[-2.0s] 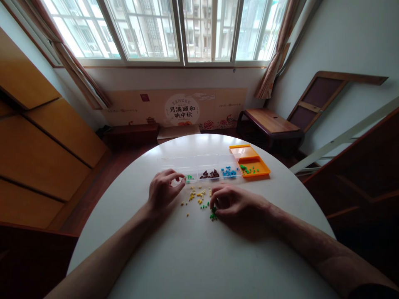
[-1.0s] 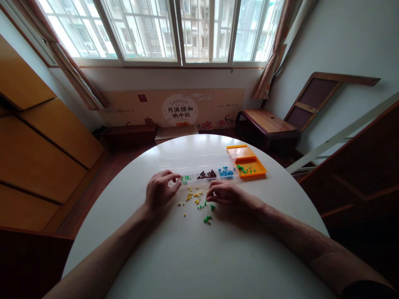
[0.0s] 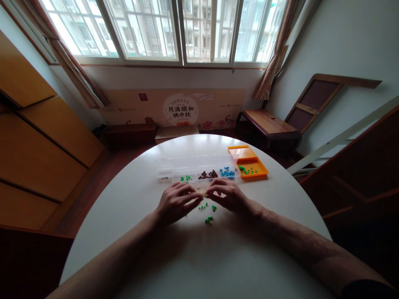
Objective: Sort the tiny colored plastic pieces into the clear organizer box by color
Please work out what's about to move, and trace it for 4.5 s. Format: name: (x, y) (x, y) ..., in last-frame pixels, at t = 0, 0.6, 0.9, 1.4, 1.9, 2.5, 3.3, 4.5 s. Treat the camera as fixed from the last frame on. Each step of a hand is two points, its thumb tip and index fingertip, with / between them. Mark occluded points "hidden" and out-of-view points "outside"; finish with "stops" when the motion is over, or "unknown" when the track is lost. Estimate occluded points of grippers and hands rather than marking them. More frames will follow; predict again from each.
tiny green plastic piece: (204, 195) (183, 177) hidden hidden hidden hidden hidden hidden
tiny green plastic piece: hidden hidden hidden hidden hidden hidden (197, 203) (196, 189)
left hand: (201, 198)/(202, 197) (182, 177)/(182, 179) (180, 177)/(180, 177) (172, 185)/(163, 179) (172, 183)/(163, 182) (199, 208)/(195, 206) (197, 205)/(195, 205) (194, 190)/(193, 191)
right hand: (207, 197)/(206, 196) (212, 196)/(214, 199) (211, 196)/(213, 199) (211, 197)/(213, 200) (211, 195)/(215, 199) (217, 211)/(214, 208) (210, 202)/(210, 201) (210, 197)/(211, 198)

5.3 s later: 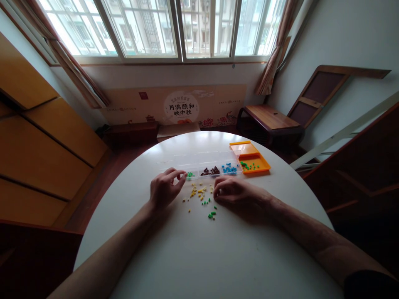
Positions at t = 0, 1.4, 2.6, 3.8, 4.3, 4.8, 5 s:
tiny green plastic piece: (215, 199) (207, 192) (187, 177) hidden hidden hidden hidden
tiny green plastic piece: hidden hidden (209, 200) (207, 193) (207, 193) (238, 163) (248, 162)
left hand: (185, 175)/(185, 175) (205, 193)/(204, 194) (187, 176)/(185, 177) (205, 195)/(205, 196) (205, 195)/(204, 196) (183, 175)/(184, 175) (181, 173)/(181, 174)
right hand: (217, 199)/(216, 201) (209, 195)/(210, 190) (213, 201)/(212, 204) (210, 194)/(210, 194) (209, 195)/(209, 194) (236, 164)/(237, 166) (249, 161)/(250, 164)

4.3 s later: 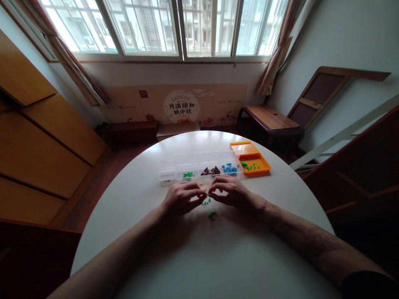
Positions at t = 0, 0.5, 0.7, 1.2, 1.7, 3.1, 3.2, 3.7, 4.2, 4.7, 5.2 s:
small clear plastic box with hinged lid: (188, 169) (188, 169) (188, 169) (188, 169) (187, 167) (270, 151) (272, 149) (263, 149) (255, 148) (256, 147) (255, 137)
bunch of tiny green plastic pieces: (188, 175) (188, 175) (188, 175) (188, 175) (188, 173) (272, 161) (274, 159) (266, 159) (254, 164) stops
tiny green plastic piece: (208, 194) (239, 163) (249, 163) hidden hidden hidden hidden hidden hidden hidden hidden
left hand: (205, 196)/(205, 197) (184, 175)/(184, 175) (181, 173)/(181, 174) (179, 162)/(178, 153) (180, 153)/(181, 155) (256, 142)/(259, 142) (260, 139)/(262, 141) (253, 138)/(255, 139) (248, 142)/(247, 143) (251, 138)/(249, 139) (244, 122)/(241, 125)
right hand: (210, 196)/(210, 195) (238, 165)/(238, 166) (250, 162)/(251, 164) (252, 162)/(253, 165) (251, 164)/(250, 166) (280, 161)/(275, 147) (281, 158)/(278, 144) (272, 157)/(268, 142) (266, 155)/(259, 141) (267, 153)/(263, 138) (264, 149)/(266, 129)

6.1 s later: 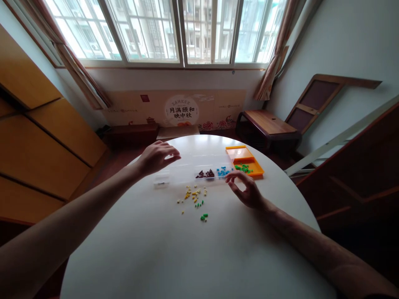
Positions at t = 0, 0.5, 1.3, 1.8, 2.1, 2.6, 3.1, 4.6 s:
tiny green plastic piece: hidden hidden (206, 215) (207, 205) (237, 165) hidden hidden hidden
tiny green plastic piece: hidden hidden hidden hidden (200, 201) (202, 191) (210, 198) (211, 193)
left hand: (180, 157)/(177, 159) (182, 160)/(180, 161) (199, 195)/(198, 194) (199, 203)/(200, 203) (199, 200)/(199, 202) (199, 193)/(201, 192) (208, 199)/(207, 199) (206, 198)/(207, 197)
right hand: (230, 183)/(227, 180) (228, 183)/(226, 184) (212, 213)/(211, 209) (210, 205)/(209, 207) (239, 167)/(239, 169) (234, 171)/(233, 174) (212, 199)/(211, 197) (212, 197)/(213, 194)

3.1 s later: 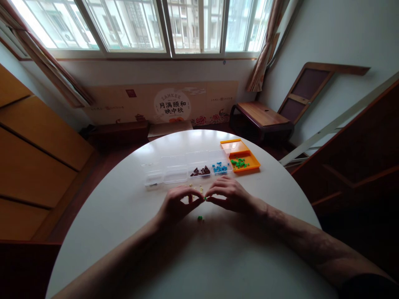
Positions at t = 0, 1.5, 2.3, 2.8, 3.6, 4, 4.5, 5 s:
tiny green plastic piece: (205, 199) (207, 193) (208, 193) (238, 162) hidden hidden hidden hidden
tiny green plastic piece: hidden hidden hidden (194, 204) (201, 197) (206, 198) (206, 196) (228, 168)
left hand: (203, 201)/(202, 200) (200, 199)/(202, 199) (201, 200)/(201, 201) (193, 205)/(193, 203) (201, 198)/(200, 201) (206, 200)/(205, 202) (202, 198)/(204, 199) (181, 204)/(182, 202)
right hand: (208, 199)/(207, 198) (208, 198)/(208, 195) (211, 195)/(210, 195) (239, 163)/(240, 162) (206, 203)/(208, 197) (207, 200)/(209, 200) (210, 196)/(209, 198) (230, 169)/(229, 170)

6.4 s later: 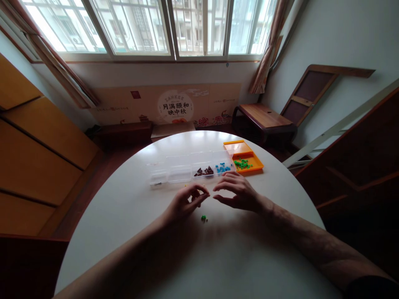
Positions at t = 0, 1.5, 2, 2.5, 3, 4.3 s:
tiny green plastic piece: (208, 194) (243, 161) hidden hidden hidden hidden
tiny green plastic piece: (203, 218) (203, 218) (203, 218) (203, 216) (219, 178) hidden
left hand: (208, 196)/(207, 195) (182, 180)/(184, 180) (188, 189)/(189, 191) (190, 189)/(190, 191) (195, 200)/(196, 198) (209, 202)/(207, 202)
right hand: (215, 197)/(215, 194) (244, 160)/(244, 162) (208, 220)/(206, 214) (206, 218)/(205, 216) (220, 181)/(220, 181) (212, 205)/(213, 201)

